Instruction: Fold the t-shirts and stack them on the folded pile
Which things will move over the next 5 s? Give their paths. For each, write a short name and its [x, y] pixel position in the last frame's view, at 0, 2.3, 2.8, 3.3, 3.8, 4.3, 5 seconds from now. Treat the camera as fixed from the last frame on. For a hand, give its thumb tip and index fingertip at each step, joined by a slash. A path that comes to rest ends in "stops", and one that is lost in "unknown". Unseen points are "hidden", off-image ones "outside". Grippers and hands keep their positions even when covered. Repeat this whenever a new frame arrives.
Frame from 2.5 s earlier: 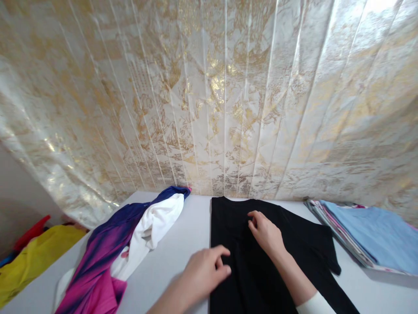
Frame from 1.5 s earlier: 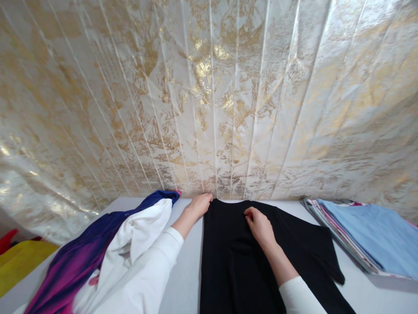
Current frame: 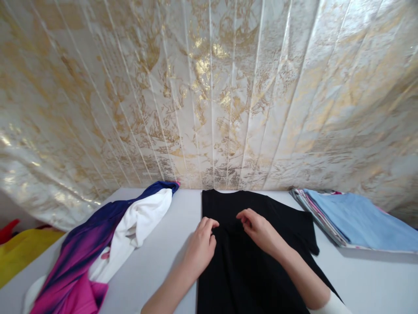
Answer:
black t-shirt: [248, 253] [251, 248] [250, 251] [251, 261] [251, 268] [246, 255] [247, 258]
left hand: [211, 237]/[221, 229] [203, 201]/[199, 197] [201, 197]/[198, 194] [208, 285]/[216, 255] outside [212, 272]/[222, 237] [218, 259]/[226, 245]

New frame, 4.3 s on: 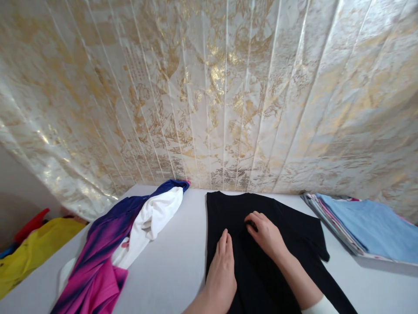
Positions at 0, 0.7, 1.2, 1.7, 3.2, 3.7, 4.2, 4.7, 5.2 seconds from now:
black t-shirt: [256, 256] [257, 259] [257, 259] [258, 262] [256, 253] [259, 259] [260, 261] [264, 274] [269, 285]
left hand: [221, 270]/[232, 237] [228, 258]/[236, 245] [233, 239]/[234, 231] [230, 235]/[231, 234] [228, 239]/[233, 236] [227, 243]/[232, 238] outside/[241, 273] outside/[243, 311] outside
right hand: [250, 227]/[244, 227] [242, 231]/[239, 234] [242, 225]/[241, 234] [241, 237]/[243, 241] [251, 210]/[247, 207] [243, 241]/[233, 236] [242, 235]/[235, 234] [244, 242]/[232, 234] [255, 313]/[238, 272]

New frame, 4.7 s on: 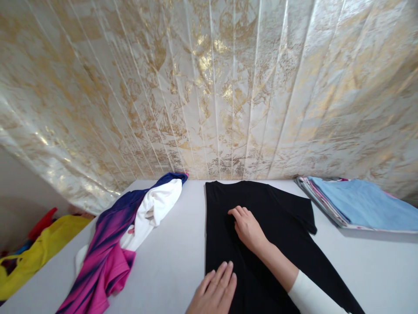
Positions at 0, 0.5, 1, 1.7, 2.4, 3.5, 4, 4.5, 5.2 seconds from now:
black t-shirt: [256, 247] [260, 255] [259, 248] [252, 235] [239, 238] [220, 228] [218, 232] [219, 239] [218, 243]
left hand: [234, 303]/[238, 277] outside/[232, 282] [216, 284]/[219, 253] [225, 243]/[231, 232] [193, 217]/[197, 206] [213, 204]/[209, 194] [214, 208]/[219, 194] [223, 202]/[222, 184] [224, 289]/[240, 290]
right hand: [239, 222]/[228, 217] [248, 278]/[233, 246] [238, 296]/[229, 257] [234, 223]/[224, 218] [211, 226]/[207, 212] [217, 187]/[217, 188] [252, 258]/[244, 251] unknown

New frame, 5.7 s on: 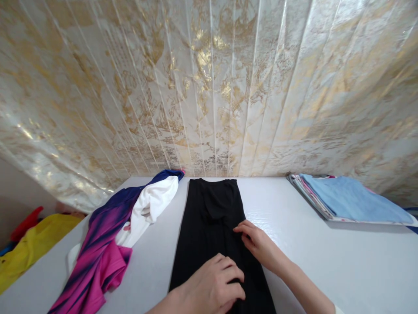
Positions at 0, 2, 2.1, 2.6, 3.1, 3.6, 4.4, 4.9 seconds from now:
black t-shirt: [216, 242] [216, 222] [216, 225] [218, 221] [216, 221] [215, 221] [213, 223] [213, 224]
left hand: [239, 302]/[244, 299] [249, 262]/[256, 254] [239, 235]/[240, 216] [212, 184]/[211, 187] [206, 191]/[203, 189] [211, 188]/[211, 187] [197, 220]/[203, 215] [199, 229]/[206, 221]
right hand: [246, 237]/[233, 234] [239, 182]/[232, 179] [238, 181]/[232, 180] [236, 181]/[233, 181] [224, 192]/[220, 187] [225, 207]/[219, 195] [214, 216]/[207, 211] [212, 212]/[207, 213]

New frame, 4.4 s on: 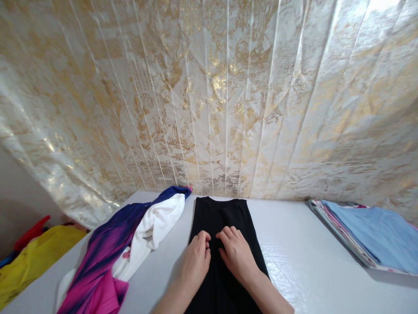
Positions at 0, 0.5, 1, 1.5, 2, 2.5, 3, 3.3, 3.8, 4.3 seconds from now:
left hand: [203, 250]/[211, 244] [206, 263]/[214, 252] [210, 269]/[219, 257] [207, 269]/[217, 243] [212, 259]/[224, 246] [212, 252]/[226, 246] [210, 255]/[222, 231] [210, 251]/[222, 247] [214, 249]/[223, 244] [213, 250]/[223, 249]
right hand: [223, 247]/[215, 239] [221, 240]/[215, 242] [221, 244]/[216, 244] [223, 259]/[212, 249] [224, 267]/[213, 255] [241, 221]/[240, 214] [230, 222]/[222, 212] [246, 258]/[231, 245] [232, 247]/[225, 238] [241, 241]/[232, 236]

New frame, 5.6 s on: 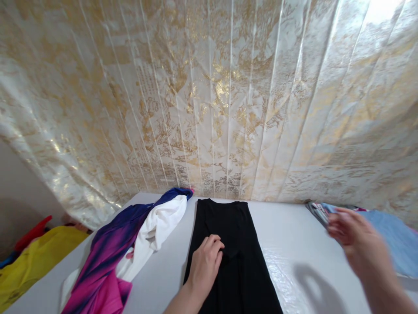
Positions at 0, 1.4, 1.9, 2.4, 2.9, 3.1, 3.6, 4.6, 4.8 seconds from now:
left hand: [216, 252]/[225, 250] [227, 258]/[234, 253] [231, 250]/[235, 249] [244, 278]/[241, 262] [255, 296]/[243, 256] [254, 297]/[245, 257] [250, 283]/[245, 255] [205, 249]/[216, 243] [206, 249]/[214, 246]
right hand: [305, 222]/[298, 223] [246, 254]/[238, 250] [249, 258]/[237, 246] [251, 252]/[240, 252] [246, 226]/[239, 215] [241, 219]/[236, 210] [228, 218]/[229, 208] [220, 251]/[216, 231] [226, 254]/[213, 240]

